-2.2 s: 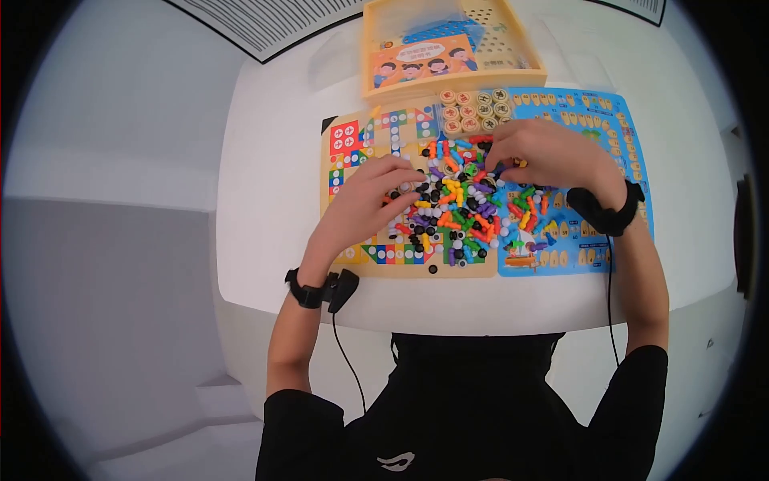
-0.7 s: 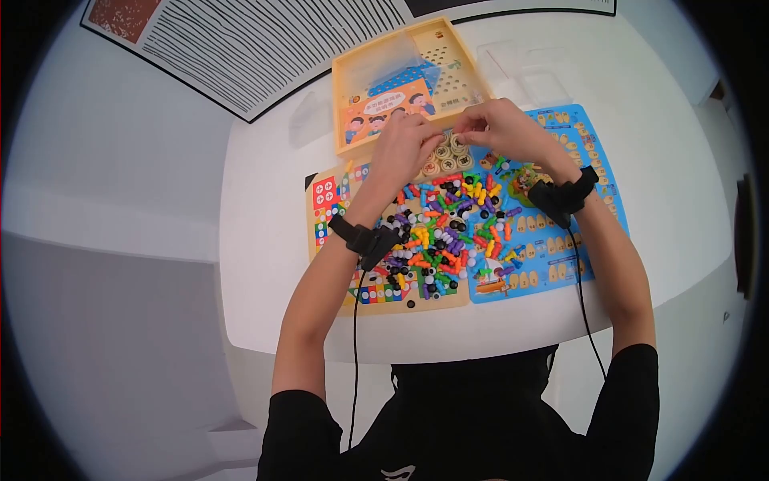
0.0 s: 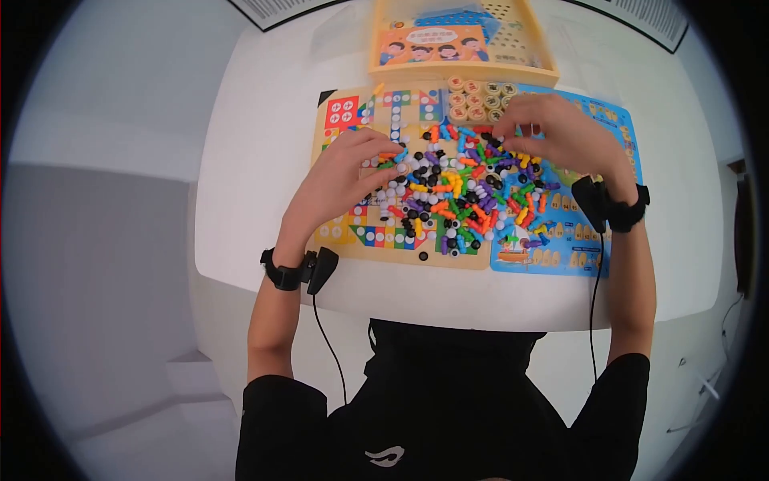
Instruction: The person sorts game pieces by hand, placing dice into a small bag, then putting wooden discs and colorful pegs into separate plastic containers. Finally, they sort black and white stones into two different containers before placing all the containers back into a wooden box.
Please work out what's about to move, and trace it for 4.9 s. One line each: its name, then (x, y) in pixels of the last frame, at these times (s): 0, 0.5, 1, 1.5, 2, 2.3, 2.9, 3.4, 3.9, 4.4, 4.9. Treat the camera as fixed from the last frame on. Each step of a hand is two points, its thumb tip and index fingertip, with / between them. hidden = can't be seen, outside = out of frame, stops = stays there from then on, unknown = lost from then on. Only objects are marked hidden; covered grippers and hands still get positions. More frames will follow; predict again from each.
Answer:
round wooden chess disc: hidden hidden (395, 172) (400, 168) (450, 89) hidden hidden hidden hidden hidden hidden
round wooden chess disc: hidden hidden hidden hidden hidden hidden (493, 179) (509, 183) (514, 116) (509, 100) hidden
round wooden chess disc: hidden hidden hidden hidden hidden hidden hidden hidden (468, 180) (466, 165) (484, 137)
left hand: (391, 173)/(396, 148) (400, 179)/(406, 163) (404, 176)/(407, 158) (403, 174)/(410, 157) (458, 94)/(462, 77) (459, 101)/(457, 88) (457, 191)/(468, 173) (471, 186)/(476, 169) (472, 191)/(473, 174) (469, 172)/(471, 158) (470, 155)/(476, 147)
right hand: (511, 142)/(507, 134) (501, 176)/(486, 161) (505, 179)/(494, 160) (527, 149)/(521, 134) (537, 140)/(531, 126) (532, 148)/(523, 135) (508, 183)/(495, 171) (521, 183)/(515, 168) (522, 117)/(520, 113) (511, 95)/(509, 90) (487, 138)/(468, 128)

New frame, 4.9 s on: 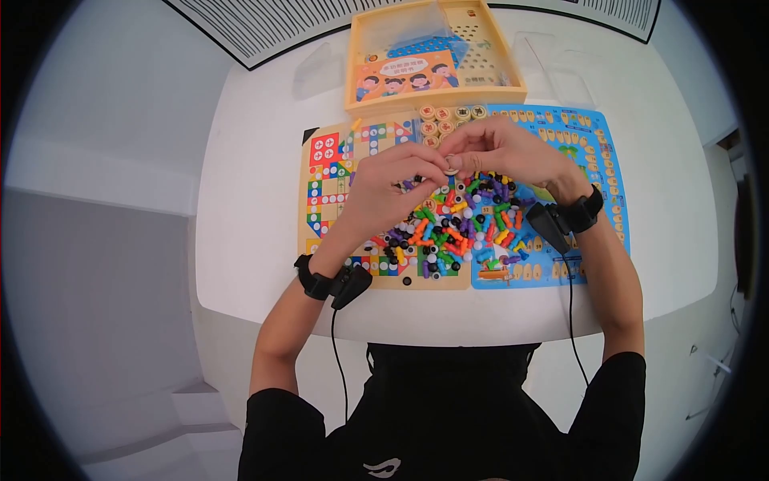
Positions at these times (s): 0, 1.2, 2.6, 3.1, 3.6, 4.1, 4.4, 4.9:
pile of colorful pegs and stones: (452, 222) (437, 221) (440, 214) (440, 214) (431, 222) (435, 214) stops
left hand: (439, 184)/(442, 176) (415, 210)/(416, 195) (400, 199)/(404, 181) (385, 193)/(385, 178) (389, 250)/(394, 226) (337, 218)/(334, 205) (397, 253)/(401, 233) (416, 239)/(424, 225)
right hand: (452, 167)/(435, 159) (450, 200)/(440, 194) (502, 90)/(496, 80) (489, 157)/(479, 142) (462, 218)/(442, 209) (511, 150)/(493, 137) (493, 168)/(478, 151) (488, 171)/(476, 152)

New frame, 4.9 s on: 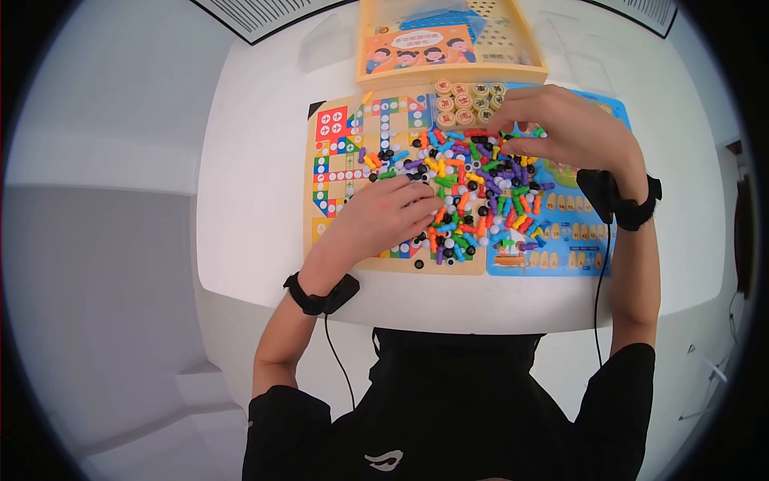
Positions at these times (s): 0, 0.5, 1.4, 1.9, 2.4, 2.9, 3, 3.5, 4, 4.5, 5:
clear plastic case of wooden discs: (471, 105) (471, 105) (471, 105) (471, 105) (471, 105) (471, 105) (471, 105) (471, 104) (471, 106) (489, 101) (485, 98)
round wooden chess disc: hidden hidden (465, 134) (495, 98) hidden hidden hidden hidden hidden hidden hidden
left hand: (429, 221)/(439, 206) (428, 215)/(440, 205) (436, 184)/(432, 178) (426, 183)/(427, 177) (392, 156)/(391, 148) (363, 134)/(347, 120) (363, 130)/(350, 116) (374, 121)/(361, 100) (381, 126)/(366, 100) (464, 118)/(451, 72) (505, 129)/(510, 112)
right hand: (511, 151)/(499, 131) (509, 146)/(498, 129) (476, 148)/(482, 145) (495, 95)/(498, 93) (487, 103)/(478, 92) (535, 72)/(532, 67) (527, 88)/(524, 85) (479, 97)/(476, 92) (463, 90)/(455, 83) (574, 20)/(560, 4) (526, 101)/(531, 99)

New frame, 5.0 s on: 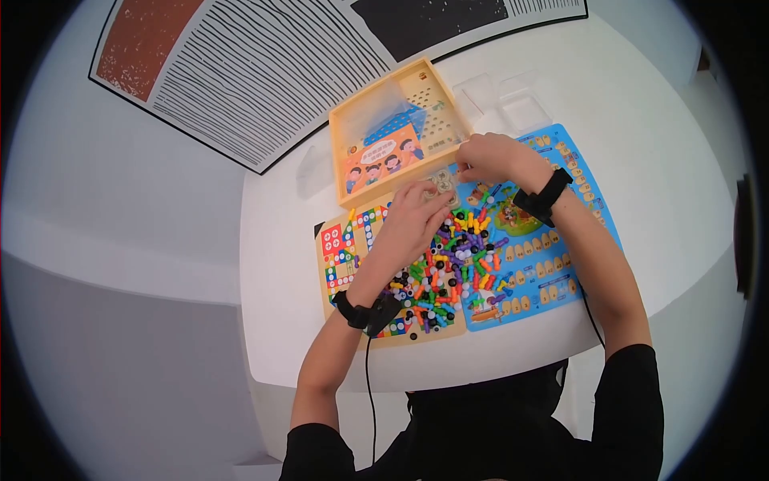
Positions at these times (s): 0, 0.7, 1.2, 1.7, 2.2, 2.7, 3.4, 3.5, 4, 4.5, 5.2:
clear plastic case of wooden discs: (431, 189) (428, 193) (428, 191) (428, 190) (438, 185) (428, 198) (423, 198) (423, 198) (397, 206) (380, 239) (363, 148)
left hand: (447, 212)/(450, 195) (448, 217)/(450, 196) (448, 227)/(453, 197) (451, 196)/(434, 176) (461, 186)/(428, 164) (408, 191)/(386, 181) (409, 217)/(398, 214) (408, 216)/(398, 212) (368, 214)/(375, 208) (344, 236)/(357, 221) (283, 248)/(295, 241)
right hand: (466, 176)/(472, 171) (463, 176)/(469, 172) (461, 177)/(471, 176) (460, 181)/(469, 180) (466, 174)/(479, 178) (466, 153)/(484, 163) (444, 182)/(467, 189) (443, 182)/(467, 189) (419, 184)/(450, 195) (398, 225)/(414, 209) (376, 135)/(386, 133)

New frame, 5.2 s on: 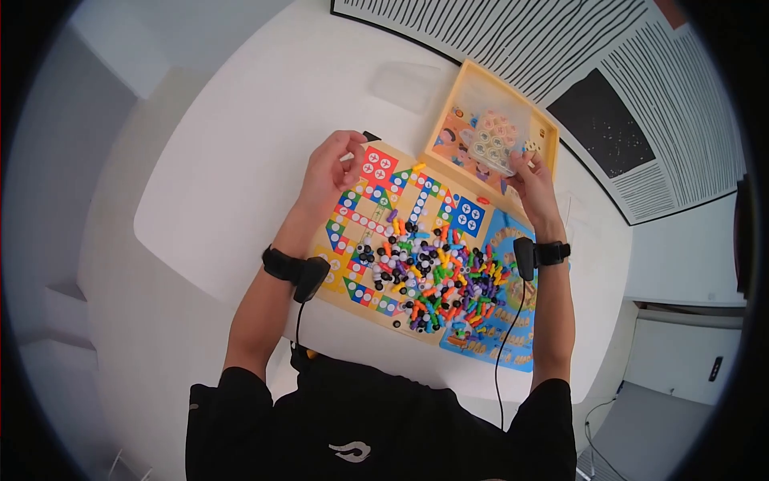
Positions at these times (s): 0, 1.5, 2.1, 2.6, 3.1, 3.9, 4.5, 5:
clear plastic case of wooden discs: (494, 143) (459, 139) stops
left hand: (343, 136)/(361, 141) (369, 153)/(373, 164) (378, 160)/(382, 168) (421, 190)/(420, 167) (439, 238)/(445, 205) (470, 221)/(475, 198) (452, 264)/(468, 245) (393, 225)/(404, 193)
right hand: (515, 153)/(520, 160) (568, 288)/(567, 286) (555, 248)/(559, 238) (501, 251)/(506, 226) (462, 294)/(461, 266) (470, 244)/(466, 224) (526, 292)/(533, 273) (471, 294)/(483, 266)

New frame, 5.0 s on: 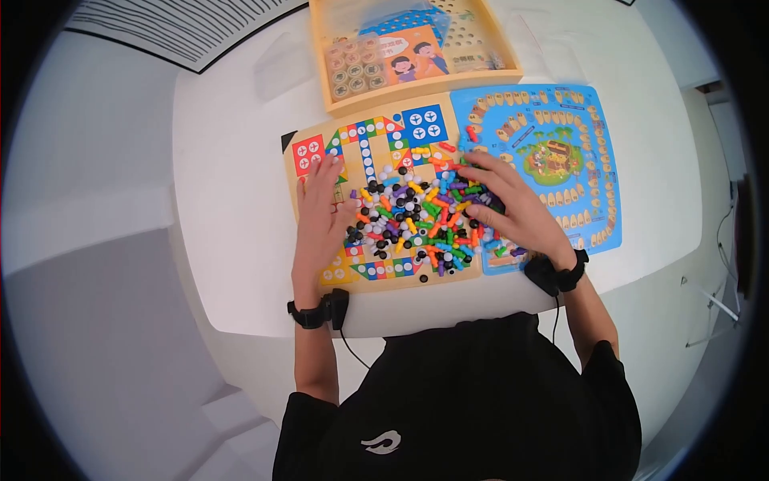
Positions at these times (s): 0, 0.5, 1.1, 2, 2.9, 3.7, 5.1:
empty clear hinged plastic case: (284, 67) (284, 67) (284, 67) (304, 129) (381, 138) (373, 98) (371, 98)
pile of colorful pegs and stones: (427, 220) (453, 216) (428, 226) (447, 219) (446, 230) (464, 217) (464, 217)
purple plastic peg: hidden hidden hidden hidden hidden (521, 307) (403, 190)
left hand: (349, 197)/(338, 163) (433, 218)/(423, 160) (283, 87)/(257, 63) (291, 146)/(285, 128) (347, 133)/(348, 120) (407, 139)/(381, 146) (403, 196)/(401, 184)
right hand: (471, 211)/(465, 170) (464, 163)/(457, 118) (439, 230)/(417, 193) (455, 141)/(442, 106) (460, 228)/(440, 203) (526, 122)/(512, 112) (576, 219)/(574, 208)

